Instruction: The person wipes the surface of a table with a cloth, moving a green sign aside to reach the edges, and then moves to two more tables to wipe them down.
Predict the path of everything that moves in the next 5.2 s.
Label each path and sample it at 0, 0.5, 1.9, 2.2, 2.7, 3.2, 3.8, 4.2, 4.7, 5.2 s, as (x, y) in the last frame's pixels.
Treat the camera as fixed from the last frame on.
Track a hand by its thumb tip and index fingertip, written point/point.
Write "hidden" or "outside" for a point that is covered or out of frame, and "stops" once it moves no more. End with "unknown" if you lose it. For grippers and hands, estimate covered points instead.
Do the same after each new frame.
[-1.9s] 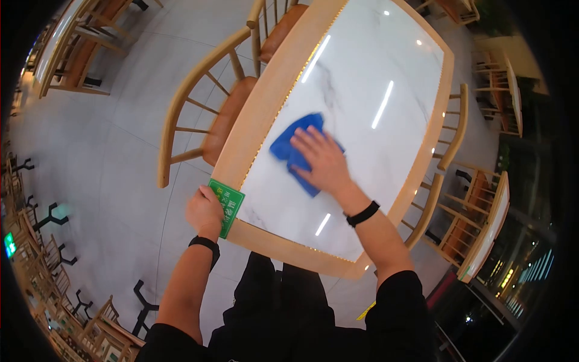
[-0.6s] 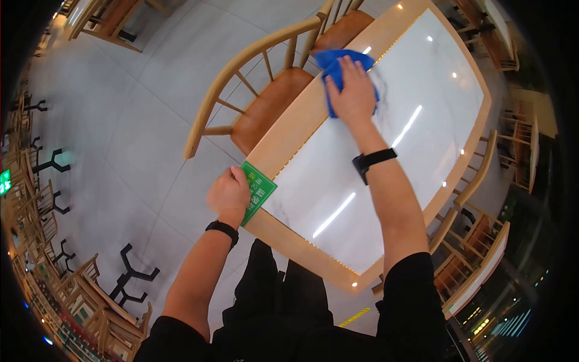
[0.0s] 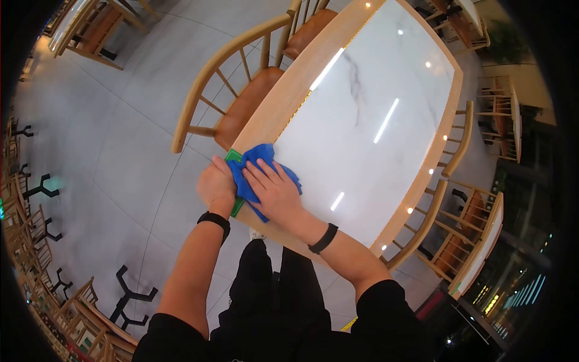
blue cleaning cloth: (262, 179) (313, 63) (265, 184) (267, 213) (303, 77) (377, 48) (427, 159) (413, 190) (418, 87) (346, 39)
right hand: (252, 198)/(245, 170) (305, 69)/(309, 47) (254, 201)/(254, 173) (266, 237)/(257, 213) (291, 87)/(295, 64) (368, 43)/(382, 37) (424, 155)/(435, 157) (412, 187)/(424, 189) (412, 80)/(425, 81) (335, 45)/(342, 29)

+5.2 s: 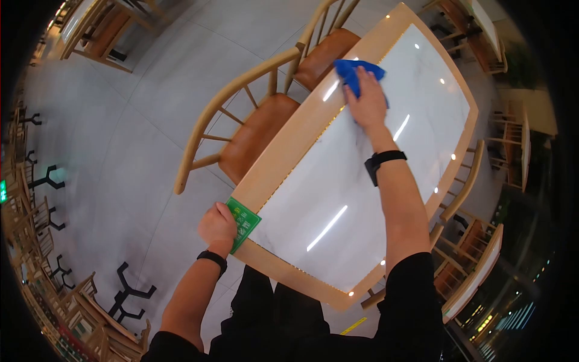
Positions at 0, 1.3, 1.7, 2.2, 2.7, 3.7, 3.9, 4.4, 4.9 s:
blue cleaning cloth: (359, 80) (333, 95) (364, 57) (319, 103) (256, 207) (382, 70) (418, 95) (438, 182) (426, 203)
right hand: (347, 87)/(356, 68) (327, 101)/(333, 78) (353, 55)/(367, 43) (305, 107)/(315, 86) (247, 229)/(244, 206) (373, 66)/(387, 57) (410, 90)/(424, 87) (436, 179)/(445, 180) (426, 200)/(436, 203)

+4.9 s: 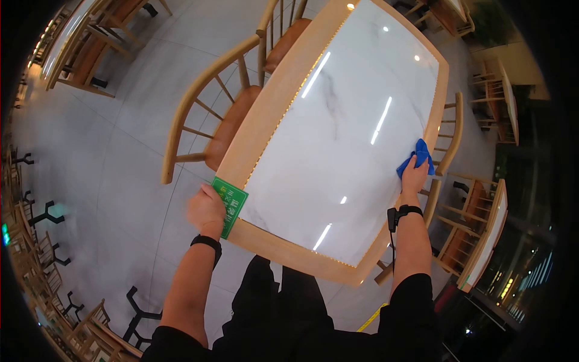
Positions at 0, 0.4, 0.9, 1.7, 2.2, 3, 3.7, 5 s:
blue cleaning cloth: (416, 159) (364, 79) (265, 120) (289, 151) (411, 135) (358, 269) (337, 298) (372, 326)
left hand: (205, 184)/(210, 196) (205, 186)/(210, 198) (205, 185)/(208, 199) (205, 184)/(208, 196) (204, 185)/(208, 198) (209, 181)/(212, 191) (214, 254)/(214, 262) (323, 288)/(325, 282)
right hand: (415, 155)/(427, 157) (352, 79)/(367, 69) (253, 144)/(256, 114) (281, 164)/(284, 138) (406, 131)/(420, 128) (349, 266)/(367, 261) (338, 297)/(341, 291) (377, 324)/(373, 324)

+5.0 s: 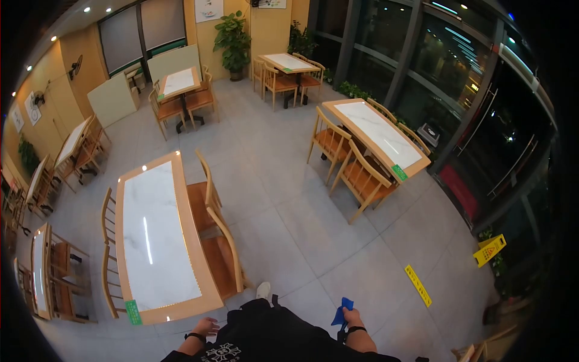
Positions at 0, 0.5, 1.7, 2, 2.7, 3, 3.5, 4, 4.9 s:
blue cleaning cloth: (343, 312) (341, 310) (349, 186) (338, 170) (335, 157) (331, 133) (335, 100) (335, 87) (345, 103)
left hand: (212, 323)/(217, 320) (236, 251)/(239, 254) (251, 219)/(253, 222) (268, 225)/(271, 226) (239, 136)/(239, 139) (256, 126)/(257, 129) (261, 133)/(259, 135) (268, 102)/(267, 104) (290, 93)/(288, 95)
right hand: (341, 307)/(344, 310) (340, 303)/(339, 310) (347, 179)/(345, 183) (335, 165)/(333, 170) (335, 151)/(334, 156) (334, 129)/(330, 133) (343, 99)/(338, 100) (342, 89)/(340, 86) (349, 104)/(350, 103)

